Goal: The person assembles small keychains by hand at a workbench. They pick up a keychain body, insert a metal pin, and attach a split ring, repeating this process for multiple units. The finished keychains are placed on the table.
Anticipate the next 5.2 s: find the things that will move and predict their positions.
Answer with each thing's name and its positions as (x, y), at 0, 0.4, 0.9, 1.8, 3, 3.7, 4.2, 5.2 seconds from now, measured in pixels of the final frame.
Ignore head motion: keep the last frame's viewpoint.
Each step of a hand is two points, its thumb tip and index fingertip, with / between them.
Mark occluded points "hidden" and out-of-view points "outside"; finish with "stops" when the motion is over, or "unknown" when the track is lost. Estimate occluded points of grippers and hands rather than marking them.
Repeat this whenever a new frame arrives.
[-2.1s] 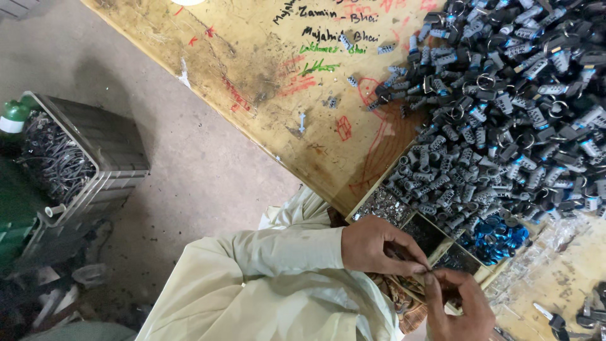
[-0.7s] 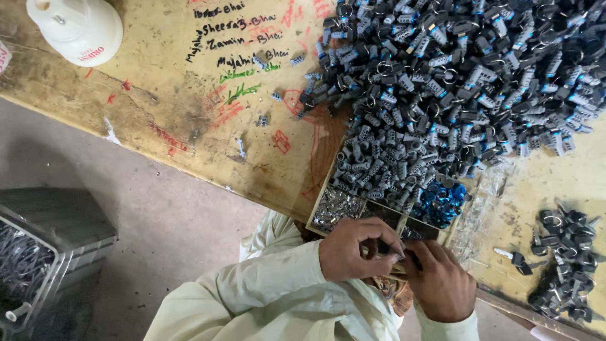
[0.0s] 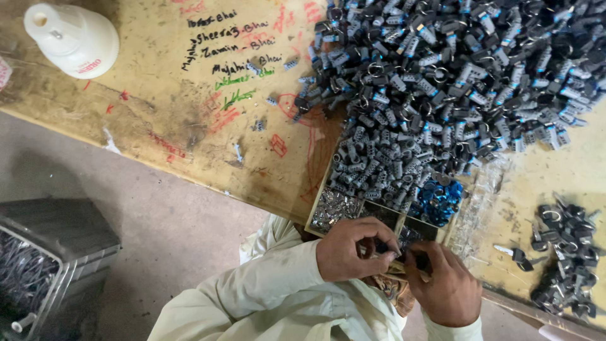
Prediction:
grey lock barrel: hidden hidden hidden hidden hidden (397, 262) (373, 262) (385, 274)
small metal lock core: (398, 253) (403, 254) (397, 248) (377, 245) (372, 245) (382, 259) (367, 260) hidden
left hand: (389, 261)/(391, 249) (391, 252)/(400, 252) (386, 245)/(395, 248) (373, 258)/(370, 247) (368, 250)/(370, 242) (371, 255)/(370, 249) (361, 268)/(357, 256) (379, 279)/(386, 263)
right hand: (409, 258)/(416, 248) (404, 260)/(415, 252) (397, 253)/(405, 251) (387, 258)/(385, 254) (397, 222)/(409, 218) (406, 270)/(410, 260) (379, 267)/(384, 254) (376, 277)/(395, 273)

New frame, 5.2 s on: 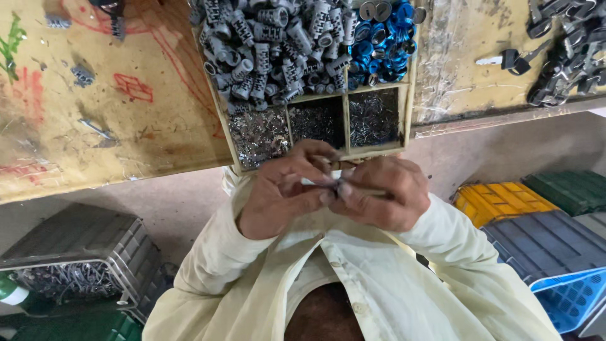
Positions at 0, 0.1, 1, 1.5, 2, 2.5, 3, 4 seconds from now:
black-headed keys on a ring: (510, 61) (510, 61) (510, 61) (510, 61) (510, 61) (541, 98) (351, 178) (329, 214)
grey lock barrel: (333, 188) (330, 196) (337, 157) (327, 154) (360, 180) (352, 179) (309, 180) (308, 207)
blue metal cap: hidden hidden hidden (341, 147) (350, 187) (361, 173) (321, 173) (313, 201)
left hand: (327, 199)/(329, 171) (313, 202)/(332, 166) (333, 176)/(342, 146) (320, 168)/(325, 139) (338, 202)/(345, 188) (348, 184)/(359, 163) (316, 189)/(320, 165) (303, 213)/(315, 196)
right hand: (326, 191)/(341, 184) (330, 199)/(337, 201) (386, 100)/(382, 96) (354, 151)/(354, 147) (359, 184)/(353, 178) (524, 86)/(563, 69) (369, 183)/(353, 174) (358, 221)/(336, 211)

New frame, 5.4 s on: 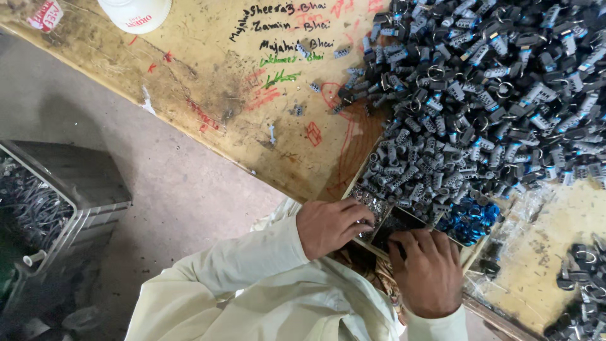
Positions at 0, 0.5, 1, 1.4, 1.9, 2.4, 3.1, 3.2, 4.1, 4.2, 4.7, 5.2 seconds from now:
small metal lock core: hidden (381, 243) (388, 245) (402, 256) (406, 262) (404, 266) (407, 257) (407, 258) (406, 256) (408, 256) (420, 256) (416, 252)
left hand: (366, 231)/(366, 223) (370, 244)/(376, 238) (376, 247)/(383, 239) (384, 256)/(394, 247) (390, 262)/(399, 253) (385, 269)/(394, 259) (397, 267)/(402, 254) (398, 267)/(401, 256) (397, 264)/(402, 250) (398, 264)/(402, 253) (411, 251)/(416, 259) (407, 251)/(414, 255)
right hand: (393, 246)/(398, 237) (391, 251)/(396, 239) (398, 261)/(401, 250) (408, 266)/(411, 260) (411, 269)/(409, 266) (403, 271)/(409, 267) (422, 258)/(427, 250) (420, 259)/(425, 250) (426, 260)/(435, 260) (428, 261)/(438, 260) (420, 263)/(436, 263) (414, 264)/(424, 261)

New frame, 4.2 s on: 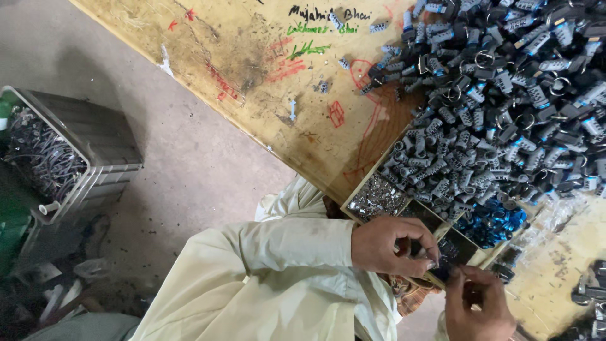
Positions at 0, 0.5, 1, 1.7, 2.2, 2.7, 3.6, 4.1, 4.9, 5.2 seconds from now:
grey lock barrel: hidden hidden hidden hidden hidden (462, 233) (434, 262) (427, 255) (421, 273) (435, 294)
blue metal cap: hidden hidden hidden hidden hidden hidden hidden hidden (413, 278) (437, 299)
small metal lock core: (435, 265) (445, 265) (442, 260) (435, 280) (412, 241) (417, 247) hidden hidden hidden hidden
left hand: (423, 271)/(428, 260) (436, 258)/(439, 267) (432, 258)/(438, 263) (426, 282)/(433, 280) (406, 244)/(408, 241) (413, 248)/(418, 241) (415, 272)/(435, 256) (413, 265)/(429, 257) (424, 277)/(443, 269) (427, 304)/(443, 293)
right hand: (453, 270)/(463, 272) (445, 273)/(462, 276) (438, 273)/(449, 271) (433, 284)/(443, 285) (444, 254)/(451, 243) (462, 245)/(477, 239) (426, 269)/(444, 264) (493, 254)/(505, 252) (420, 288)/(424, 284) (441, 306)/(437, 299)

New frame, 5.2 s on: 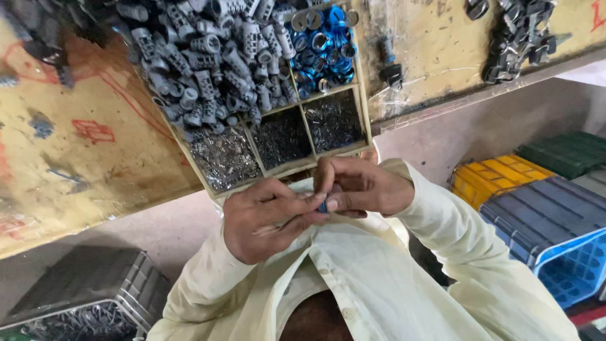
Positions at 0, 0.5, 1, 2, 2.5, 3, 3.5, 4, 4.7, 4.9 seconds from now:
black-headed keys on a ring: (391, 74) (376, 140) (308, 193) hidden hidden hidden hidden hidden hidden hidden
grey lock barrel: (386, 47) (371, 111) (301, 164) hidden hidden hidden hidden hidden hidden hidden
grey lock barrel: (316, 204) (308, 182) (290, 210) hidden hidden hidden hidden hidden hidden hidden
blue metal cap: (389, 59) (373, 120) (302, 179) hidden hidden hidden hidden hidden hidden hidden
blue metal cap: (323, 206) (320, 181) (299, 208) hidden hidden hidden hidden hidden hidden hidden
small metal lock core: hidden hidden hidden hidden hidden hidden hidden (266, 171) (295, 170) (296, 171)
left hand: (319, 220)/(314, 204) (315, 192)/(318, 173) (290, 221)/(293, 206) (224, 198)/(217, 188) (220, 195)/(209, 188) (217, 205)/(213, 192) (227, 203)/(218, 180) (238, 197)/(231, 187) (262, 211)/(266, 192) (261, 211)/(266, 192)
right hand: (332, 205)/(327, 200) (376, 153)/(381, 141) (322, 221)/(302, 220) (280, 173)/(279, 161) (279, 181)/(271, 171) (263, 174)/(257, 162) (274, 187)/(258, 174) (299, 162)/(294, 149) (316, 157)/(313, 151) (320, 157)/(318, 151)

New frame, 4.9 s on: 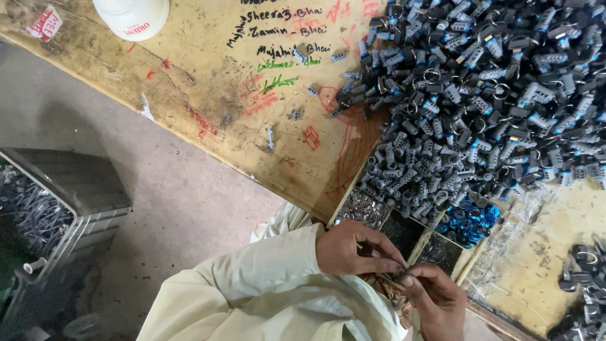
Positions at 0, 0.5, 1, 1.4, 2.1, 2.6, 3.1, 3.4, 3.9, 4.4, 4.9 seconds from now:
left hand: (391, 270)/(398, 264) (391, 271)/(397, 267) (388, 278)/(393, 266) (388, 272)/(392, 261) (388, 272)/(392, 263) (390, 273)/(396, 265) (391, 274)/(395, 263) (396, 274)/(399, 259) (399, 271)/(404, 259) (407, 277)/(410, 264) (403, 285)/(409, 268)
right hand: (408, 280)/(410, 275) (409, 281)/(406, 277) (401, 279)/(405, 273) (406, 275)/(410, 267) (406, 273)/(410, 266) (412, 273)/(412, 268) (411, 273)/(413, 264) (412, 270)/(416, 264) (433, 275)/(442, 268) (429, 276)/(439, 269) (424, 269)/(429, 267)

